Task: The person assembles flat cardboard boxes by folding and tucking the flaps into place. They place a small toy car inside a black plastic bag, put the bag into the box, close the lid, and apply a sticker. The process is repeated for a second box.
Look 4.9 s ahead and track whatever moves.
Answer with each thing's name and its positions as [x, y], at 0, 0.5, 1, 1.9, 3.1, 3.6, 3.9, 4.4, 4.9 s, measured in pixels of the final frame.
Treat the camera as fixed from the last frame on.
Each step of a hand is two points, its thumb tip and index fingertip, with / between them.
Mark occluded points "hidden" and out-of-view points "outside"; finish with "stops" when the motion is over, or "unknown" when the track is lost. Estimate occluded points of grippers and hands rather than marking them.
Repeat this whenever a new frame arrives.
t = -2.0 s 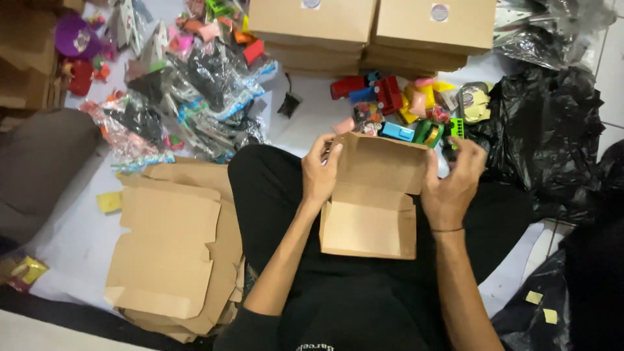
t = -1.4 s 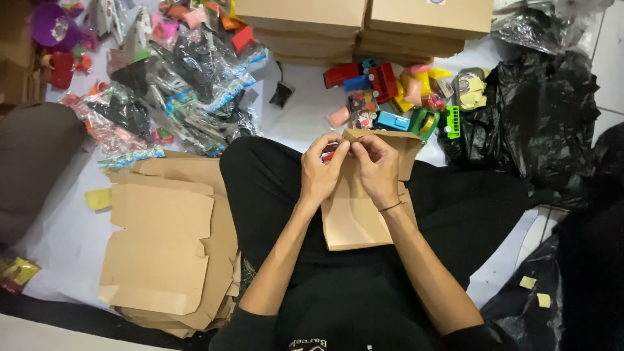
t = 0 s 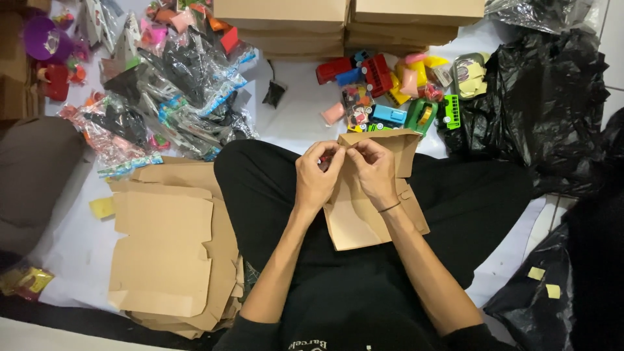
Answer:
brown cardboard box with hinged lid: [375, 191] [377, 193] [380, 193] [383, 191] [374, 179] [366, 186] [380, 180] [392, 165] [363, 154]
left hand: [343, 150]/[341, 150] [342, 149]/[342, 151] [342, 150]/[342, 154] [361, 147]/[345, 124] [333, 129]/[335, 108] [318, 134]/[320, 119] [313, 155]/[325, 151] [349, 145]/[346, 155] [317, 150]/[323, 152]
right hand: [347, 151]/[348, 152] [351, 152]/[349, 151] [343, 154]/[349, 150] [352, 145]/[350, 146] [423, 137]/[424, 151] [405, 194]/[404, 169] [411, 178]/[418, 161] [423, 161]/[434, 152] [431, 183]/[428, 178]

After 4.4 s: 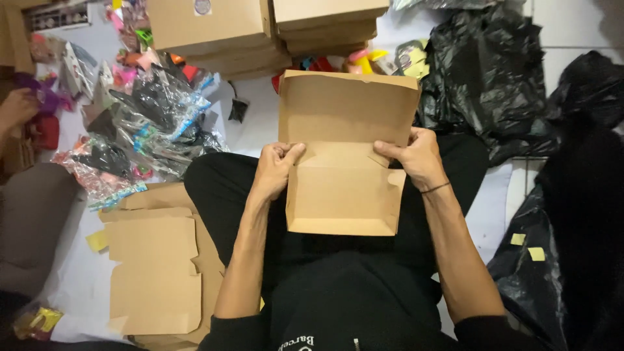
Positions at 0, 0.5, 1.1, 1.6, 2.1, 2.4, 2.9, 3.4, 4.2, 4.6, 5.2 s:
brown cardboard box with hinged lid: [347, 156] [314, 149] [327, 162] [325, 169] [328, 170] [331, 169] [329, 172] [330, 156] [318, 112] [320, 119] [313, 144]
left hand: [303, 144]/[304, 154] [271, 153]/[280, 155] [367, 150]/[353, 159] [359, 168]/[358, 160] [363, 174]/[364, 169] [370, 179]/[368, 175] [321, 152]/[313, 145] [285, 134]/[280, 119] [370, 112]/[351, 119] [351, 127]/[350, 123] [342, 141]/[340, 138]
right hand: [374, 147]/[384, 138] [379, 165]/[378, 161] [373, 173]/[374, 171] [376, 165]/[374, 171] [372, 164]/[371, 170] [370, 163]/[372, 168] [367, 176]/[374, 177] [374, 165]/[378, 168] [363, 132]/[361, 129] stops

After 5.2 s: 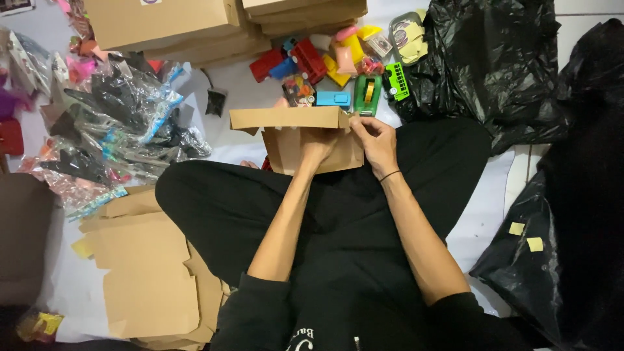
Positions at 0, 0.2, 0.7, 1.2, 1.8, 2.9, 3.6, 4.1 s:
brown cardboard box with hinged lid: [302, 137] [303, 137] [301, 143] [301, 146] [299, 134] [315, 125] [318, 116] [325, 120]
left hand: [334, 130]/[331, 127] [338, 135]/[330, 125] [340, 137]/[327, 127] [338, 138]/[323, 125] [336, 131]/[336, 128] [275, 140]/[259, 136] [277, 137]/[275, 134] [276, 138]/[276, 135]
right hand: [351, 121]/[353, 121] [352, 122]/[351, 123] [352, 122]/[352, 126] [348, 124]/[349, 126] [351, 125]/[350, 124] [360, 122]/[356, 120] [281, 136]/[288, 131] [288, 133]/[290, 131]

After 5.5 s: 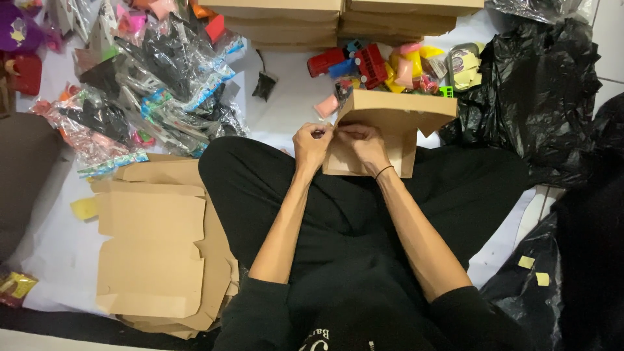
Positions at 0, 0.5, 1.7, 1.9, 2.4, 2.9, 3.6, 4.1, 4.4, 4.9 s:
brown cardboard box with hinged lid: [385, 131] [386, 129] [387, 133] [387, 133] [387, 133] [388, 129] [377, 131] [363, 111] [366, 112] [366, 123]
left hand: [332, 131]/[329, 131] [333, 130]/[331, 131] [337, 132]/[330, 132] [336, 131]/[329, 132] [334, 130]/[332, 131] [336, 133]/[337, 127] [326, 140]/[330, 129] [326, 133]/[322, 131] [323, 142]/[324, 140] [324, 127]/[330, 125]
right hand: [337, 135]/[339, 129] [335, 133]/[340, 127] [341, 134]/[341, 130] [341, 134]/[341, 130] [336, 134]/[341, 130] [340, 135]/[340, 130] [410, 154]/[409, 148] [411, 131]/[408, 145] [412, 117]/[414, 142] [414, 134]/[410, 130]

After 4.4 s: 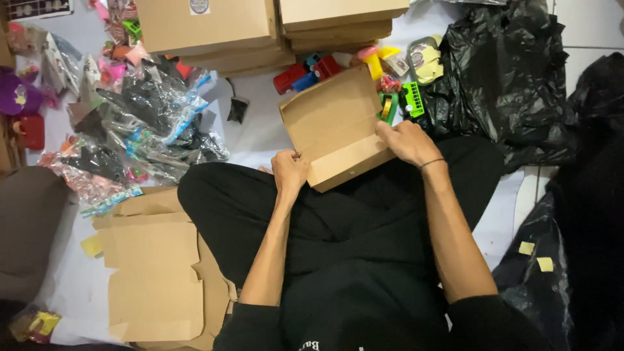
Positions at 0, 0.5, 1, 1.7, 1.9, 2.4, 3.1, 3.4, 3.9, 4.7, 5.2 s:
brown cardboard box with hinged lid: [336, 127] [338, 137] [335, 140] [349, 114] [351, 114] [340, 100] [341, 111] stops
small black plastic bag: hidden hidden hidden hidden hidden hidden [584, 92] [477, 193] [402, 233] [320, 223] [291, 265]
left hand: [302, 161]/[303, 158] [296, 148]/[302, 145] [296, 136]/[297, 131] [304, 130]/[297, 117] [309, 130]/[300, 115] [309, 131]/[296, 119] [295, 164]/[284, 146] [381, 195]/[388, 162] [385, 240]/[372, 252] [268, 248]/[269, 233] [252, 283]/[272, 258]
right hand: [378, 126]/[388, 148] [388, 140]/[384, 136] [378, 134]/[379, 141] [380, 127]/[385, 107] [380, 125]/[385, 103] [432, 129]/[442, 109] outside/[615, 124] [568, 187]/[512, 182] [442, 201]/[432, 197] [401, 218]/[383, 199] [306, 189]/[284, 176]

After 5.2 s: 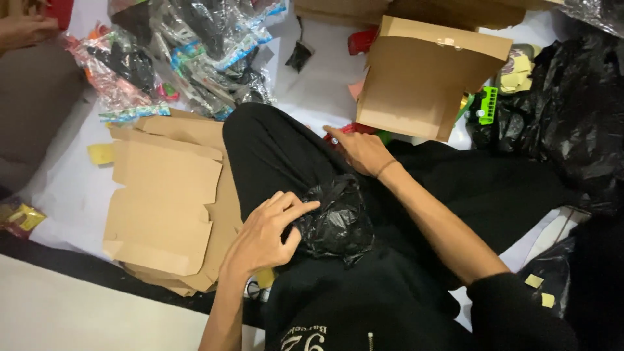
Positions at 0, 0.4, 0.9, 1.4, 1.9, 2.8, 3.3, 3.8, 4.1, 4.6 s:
small black plastic bag: [336, 219] [345, 210] [366, 201] [445, 149] [417, 167] [431, 149] [430, 201] [431, 169] [419, 165] [409, 148]
red toy car with white wheels: [332, 139] [336, 143] [452, 143] [495, 130] [437, 158] hidden hidden hidden hidden hidden
left hand: [292, 226]/[318, 207] [305, 217]/[318, 211] [327, 181]/[349, 167] [430, 118]/[450, 108] [396, 115]/[407, 110] [452, 173]/[469, 171] [405, 203]/[414, 226] [421, 201]/[396, 188] [393, 159]/[391, 155] [393, 144]/[372, 113]
right hand: [348, 149]/[330, 129] [344, 146]/[332, 139] [470, 154]/[457, 134] [547, 143]/[485, 120] [466, 165]/[448, 150] [428, 192]/[428, 182] [416, 225]/[439, 146] [450, 164]/[431, 162] [434, 175]/[422, 158] [398, 175]/[424, 124]

